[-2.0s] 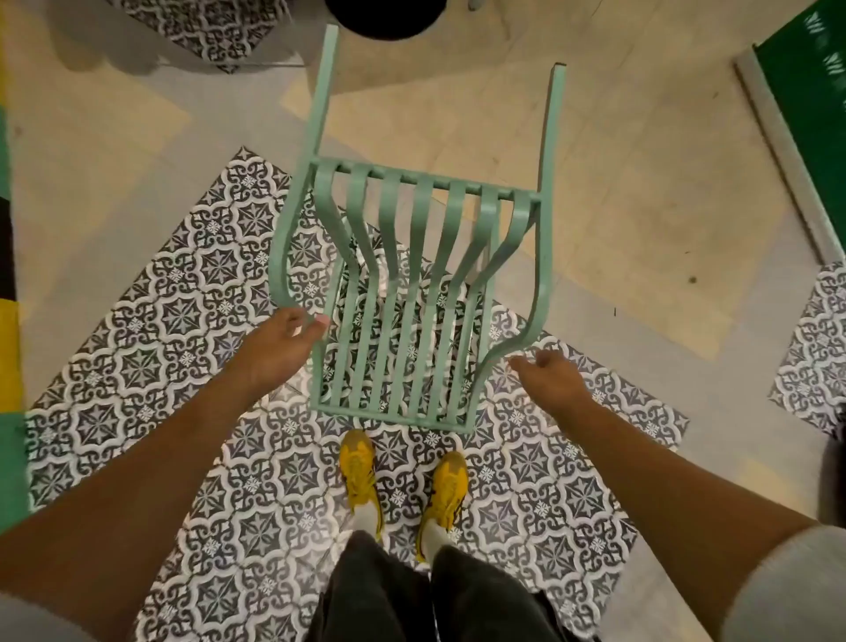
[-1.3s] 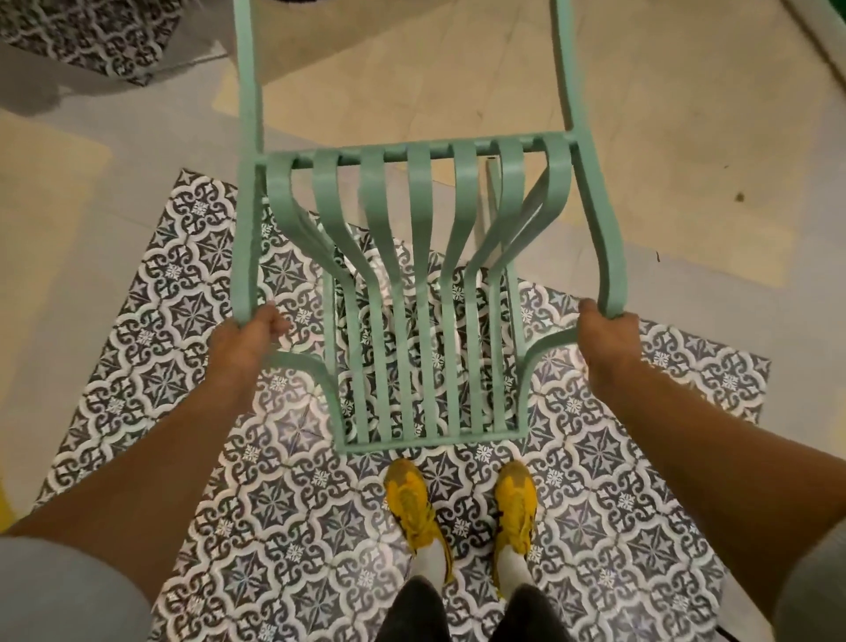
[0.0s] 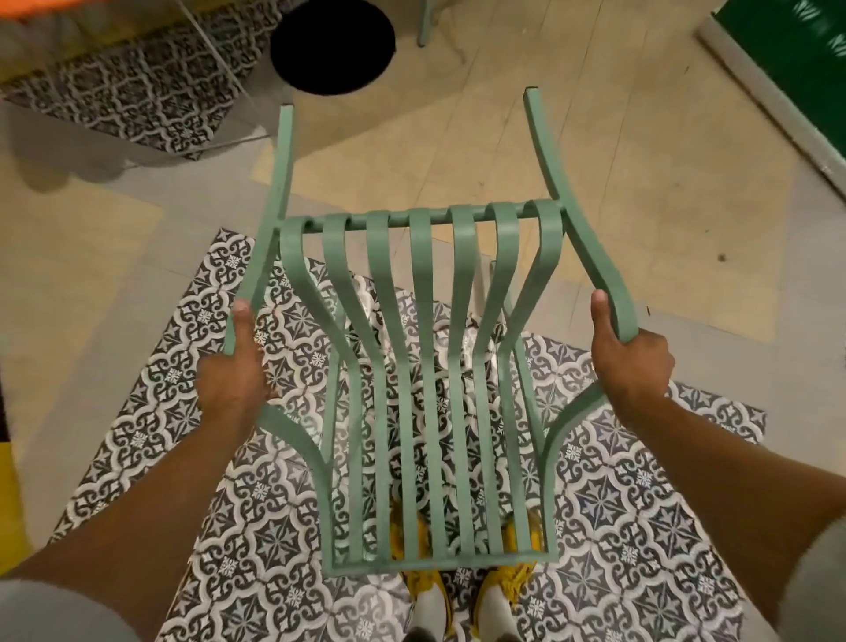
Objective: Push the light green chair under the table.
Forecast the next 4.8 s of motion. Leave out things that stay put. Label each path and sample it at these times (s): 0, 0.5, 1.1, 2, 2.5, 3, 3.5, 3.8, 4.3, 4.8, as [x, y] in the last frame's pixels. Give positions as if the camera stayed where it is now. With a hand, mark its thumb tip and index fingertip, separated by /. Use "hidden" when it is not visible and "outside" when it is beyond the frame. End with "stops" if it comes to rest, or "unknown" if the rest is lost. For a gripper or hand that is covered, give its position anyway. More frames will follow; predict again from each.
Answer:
light green slatted metal armchair: [423, 351] [417, 398] [415, 396] [408, 394] [424, 399] [442, 412] [434, 414] [438, 405] [472, 420] [477, 417]
left hand: [240, 300]/[258, 364] [198, 275]/[205, 358] [200, 247]/[198, 321] [249, 356]/[250, 388] [272, 394]/[269, 425] [270, 381]/[265, 394] [280, 363]/[283, 408] [278, 414]/[281, 463] [307, 406]/[294, 437] [311, 419]/[280, 408]
right hand: [599, 293]/[600, 351] [610, 258]/[637, 324] [597, 344]/[581, 391] [584, 367]/[583, 383] [604, 349]/[600, 367] [601, 329]/[602, 354] [610, 378]/[623, 401] [612, 369]/[628, 380] [656, 369]/[666, 368] [651, 371]/[659, 352]

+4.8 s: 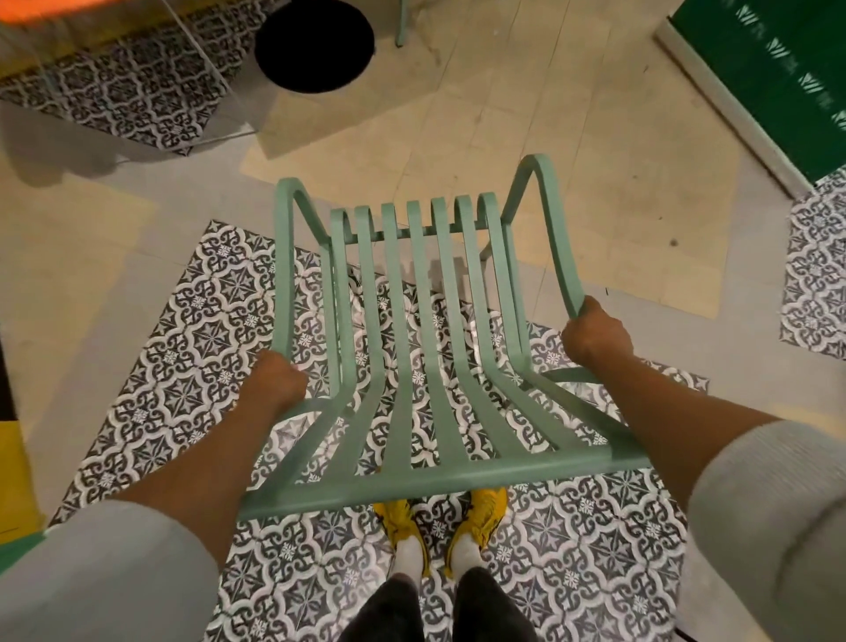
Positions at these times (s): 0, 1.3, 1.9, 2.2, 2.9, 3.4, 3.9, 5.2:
light green slatted metal armchair: [430, 364] [452, 353] [454, 311] [453, 283] [441, 170] [411, 99] [392, 57] outside
left hand: [295, 371]/[269, 364] [433, 437]/[382, 438] [433, 383]/[383, 403] [434, 350]/[388, 375] [424, 232]/[384, 270] [403, 150]/[367, 199] [383, 107]/[352, 156] outside/[327, 18]
right hand: [573, 326]/[582, 312] [535, 408]/[586, 430] [546, 354]/[593, 380] [545, 320]/[587, 342] [536, 194]/[571, 224] [506, 122]/[538, 156] [488, 76]/[517, 111] outside

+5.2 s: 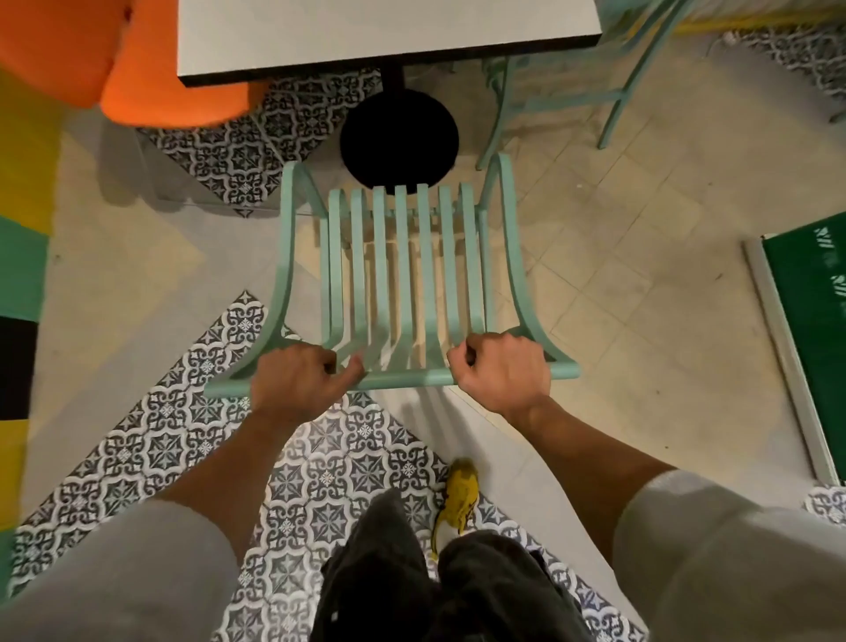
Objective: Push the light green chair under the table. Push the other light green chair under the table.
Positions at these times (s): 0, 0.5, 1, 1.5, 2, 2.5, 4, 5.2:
light green slatted metal armchair: [403, 302] [395, 245] [390, 207] [393, 178] [399, 158] [398, 143] [459, 153] [459, 153]
left hand: [359, 355]/[329, 367] [350, 271]/[319, 296] [344, 222]/[314, 246] [352, 173]/[322, 200] [362, 149]/[338, 173] [383, 156]/[362, 149] [770, 311]/[700, 254] outside/[807, 94]
right hand: [461, 342]/[485, 371] [449, 262]/[470, 286] [446, 216]/[465, 236] [449, 166]/[466, 187] [453, 127]/[473, 157] [485, 164]/[498, 135] [837, 353]/outside outside

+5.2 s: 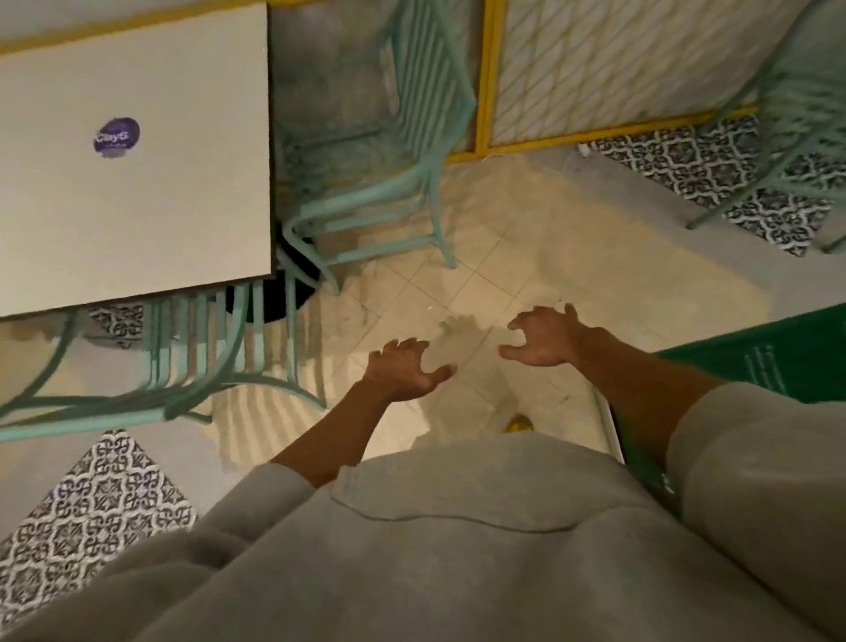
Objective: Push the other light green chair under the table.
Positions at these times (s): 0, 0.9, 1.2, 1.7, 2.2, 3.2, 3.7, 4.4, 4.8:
light green slatted metal armchair: [377, 159] [383, 110] [381, 117] [384, 142] [388, 144] [369, 146] [372, 147] [364, 173] [364, 173]
left hand: [454, 365]/[425, 340] [487, 52]/[453, 65] [483, 44]/[450, 67] [460, 56]/[437, 82] [459, 85]/[438, 85] [436, 88]/[420, 89] [444, 82]/[426, 96] [442, 66]/[403, 106] [428, 143]/[385, 199]
right hand: [495, 347]/[509, 322] [470, 30]/[466, 12] outside outside/[410, 5] outside/[422, 18] [427, 10]/[413, 24] [433, 15]/[415, 23] [425, 51]/[394, 70] [406, 129]/[367, 140]

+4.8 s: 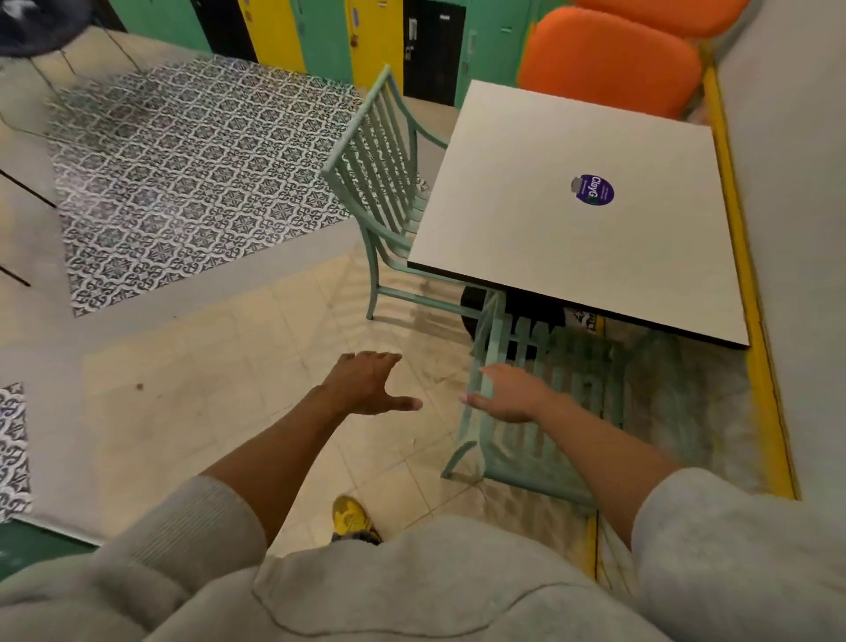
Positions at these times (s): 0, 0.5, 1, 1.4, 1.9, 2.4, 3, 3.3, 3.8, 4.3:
light green slatted metal armchair: [390, 199] [390, 199] [390, 199] [390, 199] [397, 165] [408, 206] [402, 214] [403, 217] [399, 226] [404, 235]
left hand: [422, 402]/[400, 350] [300, 311]/[288, 271] [299, 169]/[292, 145] [332, 97]/[332, 79] [359, 80]/[381, 88] [365, 93]/[377, 108] [347, 90]/[357, 101] [346, 90]/[352, 101] [340, 88]/[345, 99] [336, 86]/[343, 96]
right hand: [460, 394]/[483, 364] [344, 300]/[376, 277] [339, 189]/[365, 194] [346, 128]/[374, 145] [349, 105]/[381, 141] [332, 158]/[348, 162] [306, 152]/[326, 156] [305, 153]/[322, 158] [297, 152]/[315, 157] [292, 150]/[314, 156]

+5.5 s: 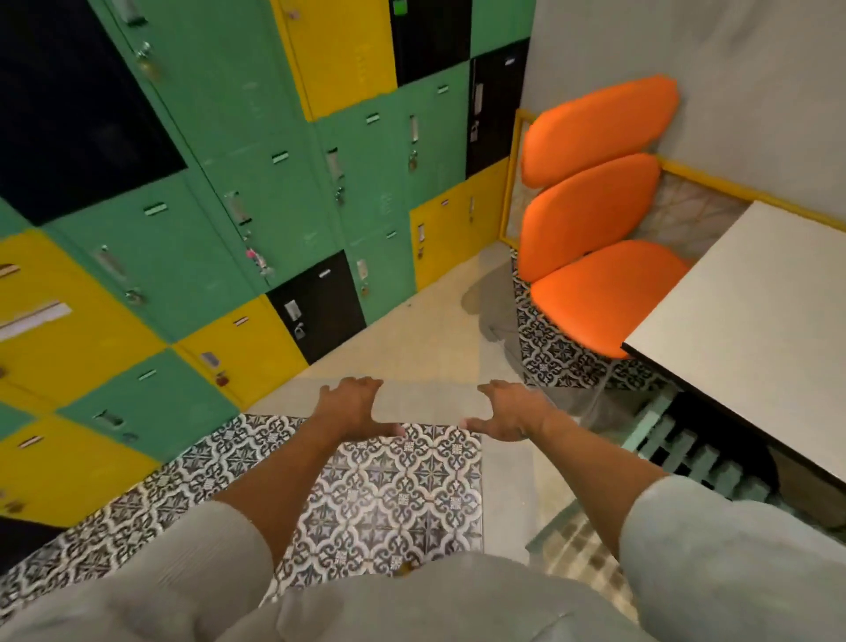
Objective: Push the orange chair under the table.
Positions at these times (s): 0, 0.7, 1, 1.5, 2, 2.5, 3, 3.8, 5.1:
left hand: [408, 428]/[381, 377] [421, 138]/[421, 100] [450, 86]/[467, 51] [496, 85]/[531, 61] [548, 88]/[589, 77] [588, 108]/[624, 115] [585, 94]/[610, 110] [592, 97]/[616, 104] [603, 100]/[631, 106]
right hand: [460, 419]/[483, 381] [460, 130]/[488, 107] [501, 96]/[528, 91] [519, 101]/[545, 112] [540, 99]/[569, 121] [558, 96]/[572, 130] [565, 103]/[566, 134] [554, 110]/[560, 132] [568, 111]/[571, 141]

